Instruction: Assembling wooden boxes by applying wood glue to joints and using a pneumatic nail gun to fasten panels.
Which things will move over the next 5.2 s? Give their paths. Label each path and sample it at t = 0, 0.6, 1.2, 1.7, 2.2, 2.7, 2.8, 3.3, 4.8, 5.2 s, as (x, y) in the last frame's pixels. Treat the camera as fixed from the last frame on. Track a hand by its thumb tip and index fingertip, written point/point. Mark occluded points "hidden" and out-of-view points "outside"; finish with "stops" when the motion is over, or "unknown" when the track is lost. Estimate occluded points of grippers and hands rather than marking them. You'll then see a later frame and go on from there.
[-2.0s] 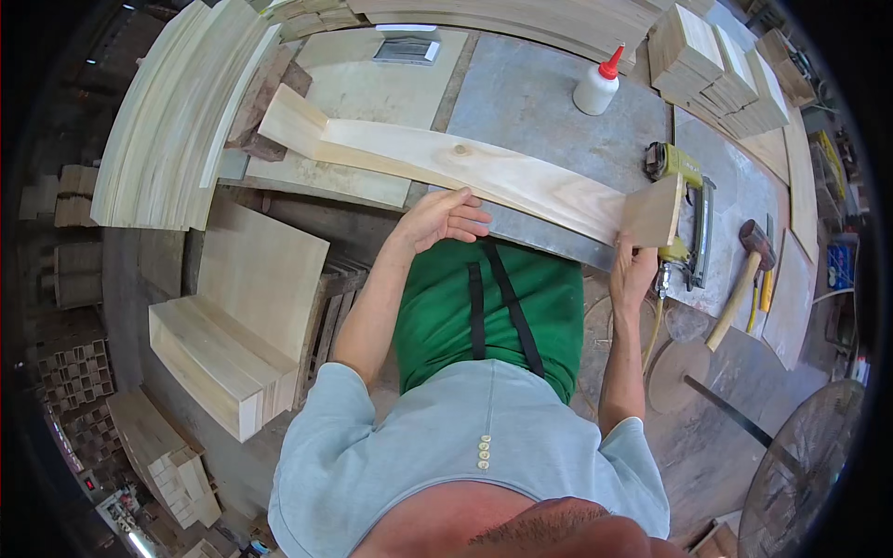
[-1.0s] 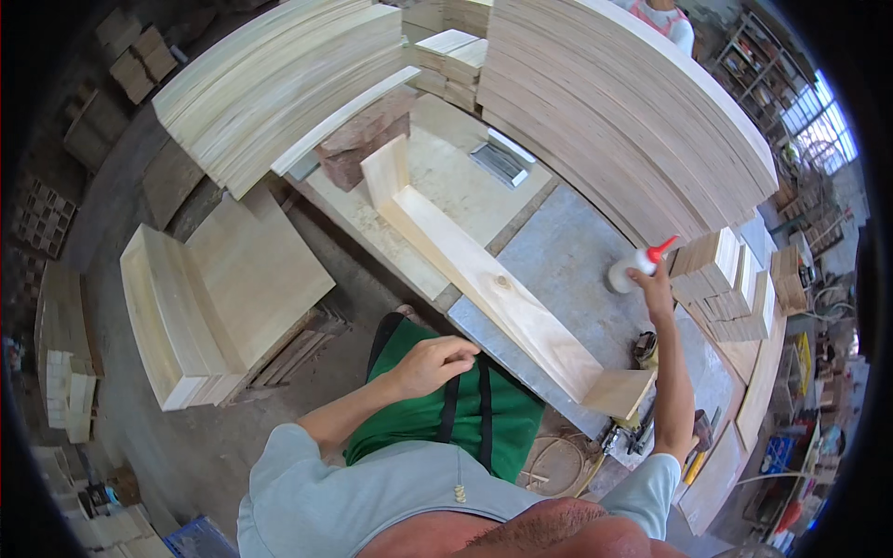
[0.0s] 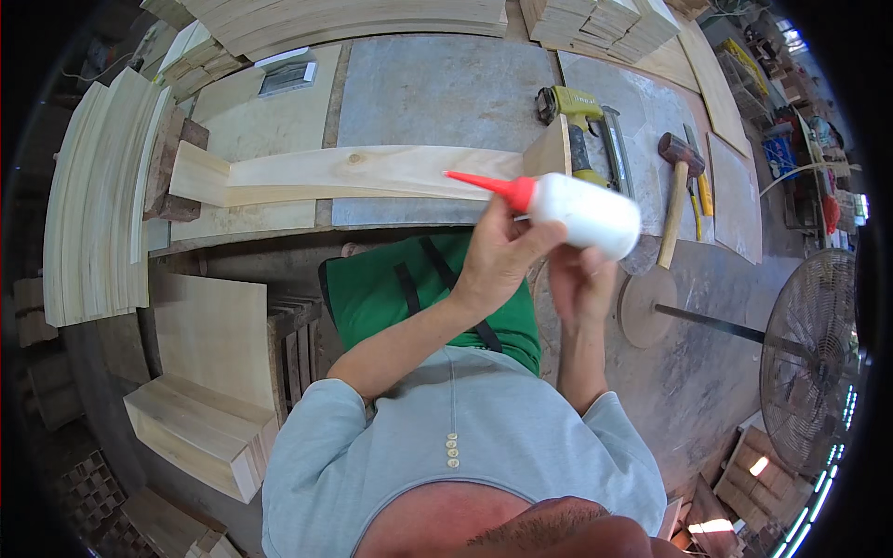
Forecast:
white glue bottle with red nozzle: (575, 212) (686, 142) (655, 113) (648, 110) (653, 141) (697, 173) (689, 158) (175, 115) (167, 100) (277, 48)
U-shaped wooden box frame: (366, 172) (370, 168) (366, 170) (368, 169) (368, 166) (360, 168) (352, 167) (344, 171) (337, 170) (351, 168)
left hand: (558, 233)/(541, 189) (548, 200)/(540, 116) (539, 203)/(527, 133) (540, 202)/(527, 133) (539, 201)/(528, 134) (538, 197)/(528, 133) (504, 186)/(493, 136) (219, 191)/(200, 190) (224, 194)/(224, 192) (220, 197)/(225, 197)
right hand: (593, 250)/(591, 197) (704, 154)/(702, 128) (669, 122)/(677, 101) (653, 123)/(675, 96) (646, 161)/(679, 121) (710, 196)/(720, 145) (713, 182)/(706, 130) (202, 105)/(206, 61) (186, 102)/(184, 70) outside

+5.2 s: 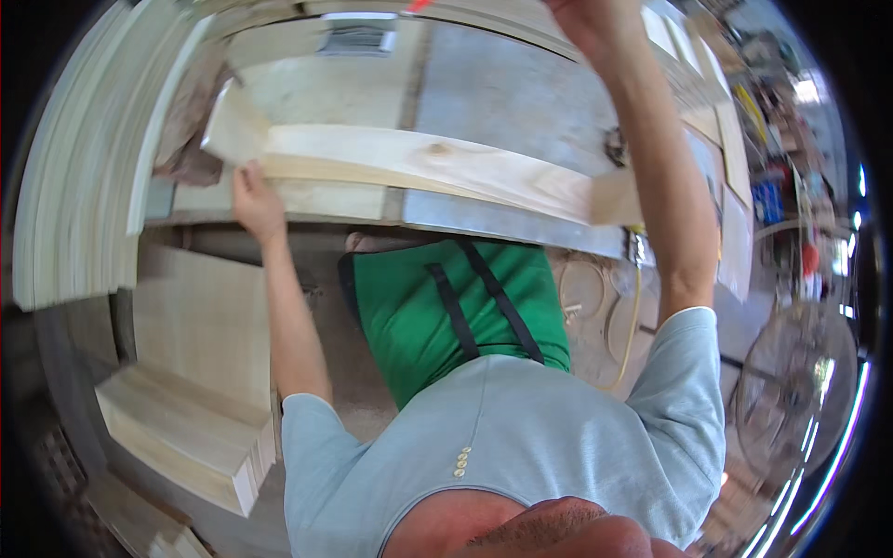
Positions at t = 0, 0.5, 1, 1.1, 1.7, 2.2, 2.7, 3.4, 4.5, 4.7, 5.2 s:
white glue bottle with red nozzle: (446, 3) (640, 107) (599, 103) stops
left hand: (252, 163)/(254, 165) (246, 188)/(224, 179) (305, 126)/(299, 99) (329, 41)/(319, 8) unknown
right hand: outside (644, 120)/(647, 97) (594, 48)/(589, 48) outside outside outside unknown

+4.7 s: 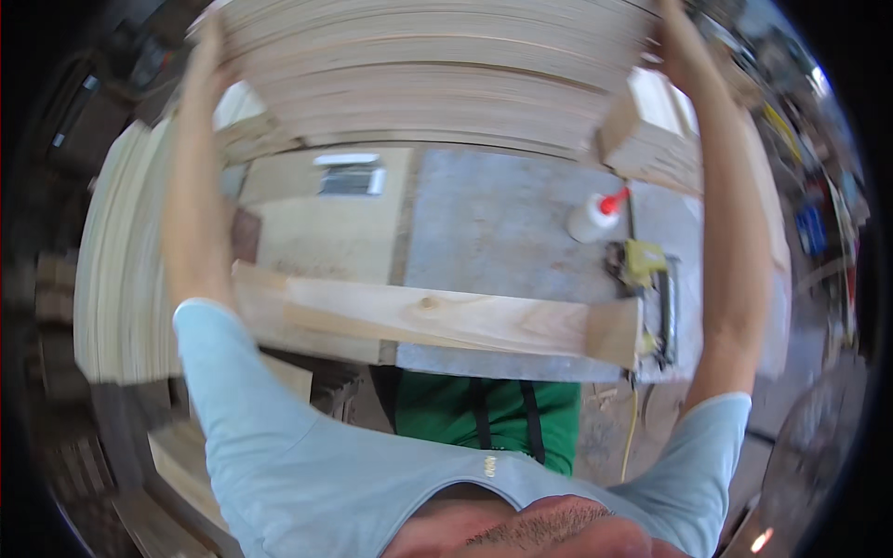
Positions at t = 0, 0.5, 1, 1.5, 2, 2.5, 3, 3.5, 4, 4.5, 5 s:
bundle of thin plywood sheets: (440, 28) (425, 10) (414, 23) outside (433, 20) (442, 12) outside (684, 145) (778, 331) (765, 324) (762, 308)
left hand: (218, 4)/(225, 27) (213, 9)/(207, 21) (206, 9)/(207, 26) (201, 14)/(218, 19) (191, 35)/(207, 48) (195, 29)/(231, 38) (208, 36)/(225, 40) outside (812, 210)/(795, 188) (788, 221)/(768, 203) (800, 199)/(787, 186)
right hand: outside/(637, 9) outside outside outside outside outside/(643, 13) (666, 3)/(641, 15) (797, 351)/(791, 320) (761, 457)/(763, 439) (773, 427)/(767, 417) (763, 420)/(756, 412)

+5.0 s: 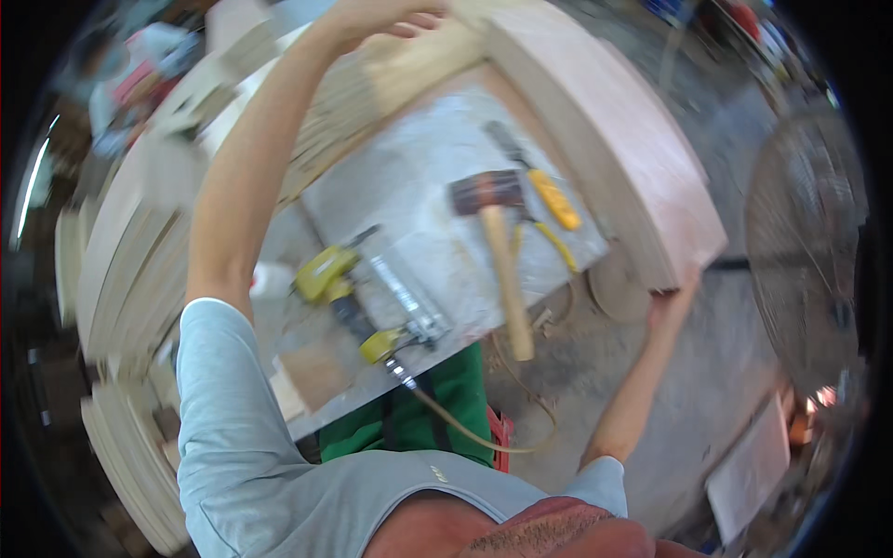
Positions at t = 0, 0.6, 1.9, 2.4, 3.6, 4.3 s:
U-shaped wooden box frame: (310, 379) (310, 379) (310, 379) (310, 379) (265, 381) (251, 386)
bundle of thin plywood sheets: (614, 133) (594, 125) stops
left hand: (446, 0)/(442, 4) (139, 377)/(129, 362) (347, 474)/(351, 474) (389, 472)/(394, 470) (206, 443)/(205, 438) (236, 451)/(227, 446)
right hand: (697, 270)/(687, 258) (417, 273)/(416, 219) (154, 187)/(167, 158) (198, 71)/(219, 53) (350, 344)/(355, 335) (280, 278)/(270, 234)

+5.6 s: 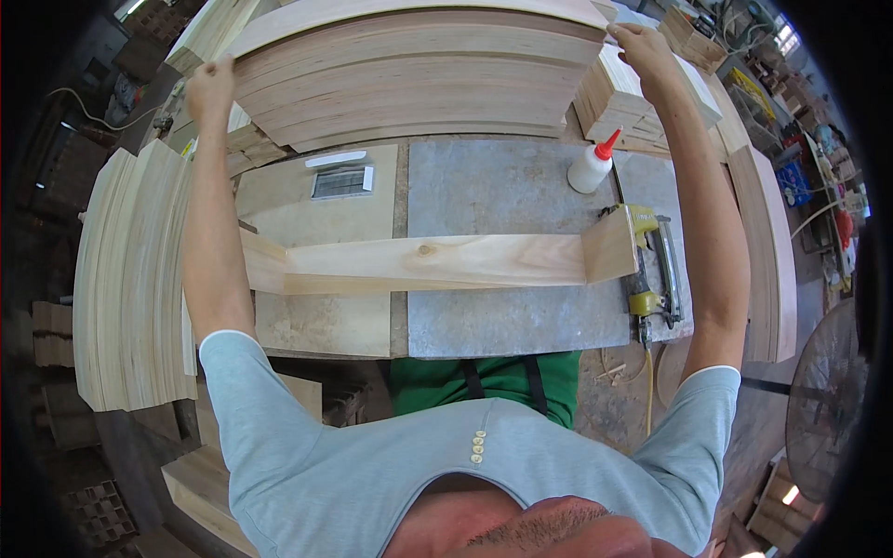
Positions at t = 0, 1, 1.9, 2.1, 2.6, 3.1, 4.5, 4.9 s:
thin pinkish plywood sheet: (419, 6) (460, 214) (491, 214) (477, 211) (484, 129) hidden (376, 21) (376, 21)
left hand: (224, 58)/(211, 69) (218, 275)/(206, 265) (434, 269)/(436, 240) (406, 300)/(408, 293) (302, 159)/(309, 142) outside (198, 292)/(183, 285) (152, 271)/(135, 268)
right hand: (611, 24)/(609, 25) (632, 229)/(629, 215) (639, 230)/(635, 216) (635, 285)/(618, 284) (597, 258)/(572, 232) (576, 319)/(562, 306) (483, 343)/(475, 340) (489, 345)/(482, 343)

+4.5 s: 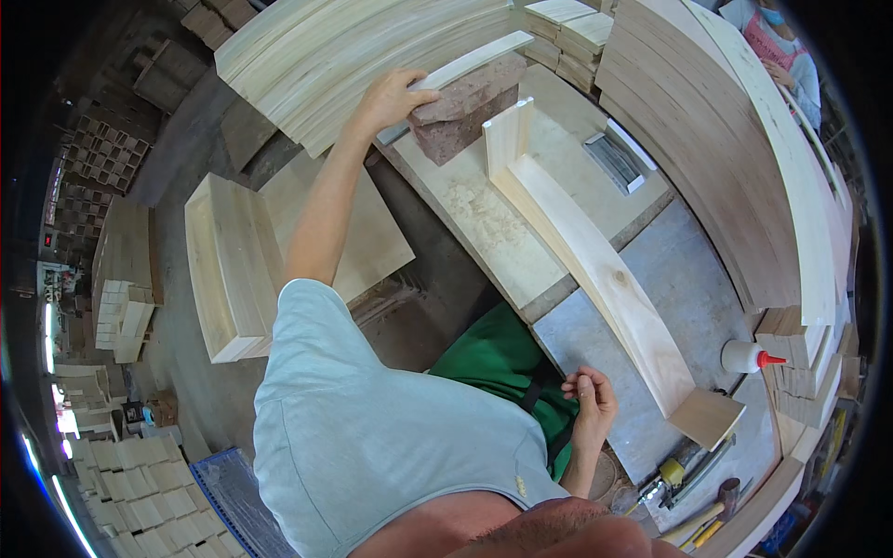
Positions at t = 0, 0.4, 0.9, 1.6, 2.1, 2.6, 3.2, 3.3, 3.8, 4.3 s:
long pale wooden board: (300, 21) (300, 21) (318, 4) (741, 261) (738, 381) (684, 273) (729, 380) (729, 384) (728, 393) (739, 432)
left hand: (433, 93)/(422, 75) (407, 37)/(394, 21) (345, 36)/(332, 20) (442, 113)/(456, 76) (582, 225)/(641, 210) (630, 285)/(689, 248) (603, 288)/(668, 237) (604, 292)/(667, 237) (698, 440)/(749, 425) (699, 431)/(741, 413)
right hand: (587, 378)/(581, 369) (585, 383)/(581, 376) (574, 374)/(570, 367) (653, 416)/(673, 371) (690, 377)/(686, 356) (699, 392)/(701, 372) (693, 384)/(686, 366) (691, 382)/(684, 362) (694, 451)/(710, 450) (695, 430)/(714, 432)

